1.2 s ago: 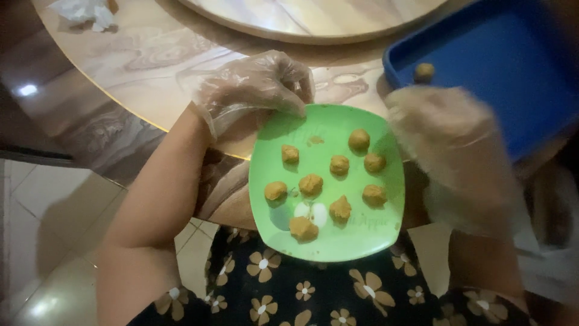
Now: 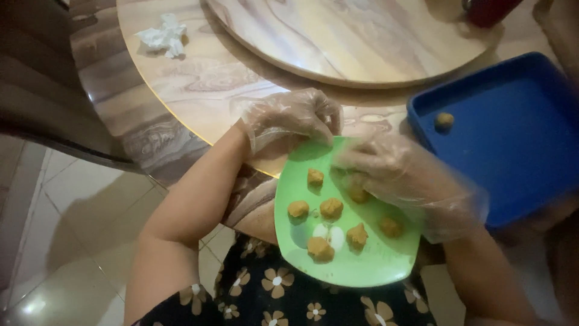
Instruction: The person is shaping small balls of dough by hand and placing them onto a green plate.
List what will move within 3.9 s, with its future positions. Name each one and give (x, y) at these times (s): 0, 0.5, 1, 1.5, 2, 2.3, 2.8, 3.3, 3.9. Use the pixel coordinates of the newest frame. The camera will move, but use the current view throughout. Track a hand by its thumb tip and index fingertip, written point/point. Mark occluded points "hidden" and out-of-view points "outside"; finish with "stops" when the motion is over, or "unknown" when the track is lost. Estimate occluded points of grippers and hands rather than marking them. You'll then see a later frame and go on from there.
right hand: (353, 181)/(343, 166) (364, 179)/(342, 162) (343, 156)/(342, 163) (348, 155)/(339, 151) (351, 172)/(333, 165) (347, 175)/(343, 158) (357, 183)/(340, 174) (344, 174)/(343, 158) (341, 161)/(342, 160)

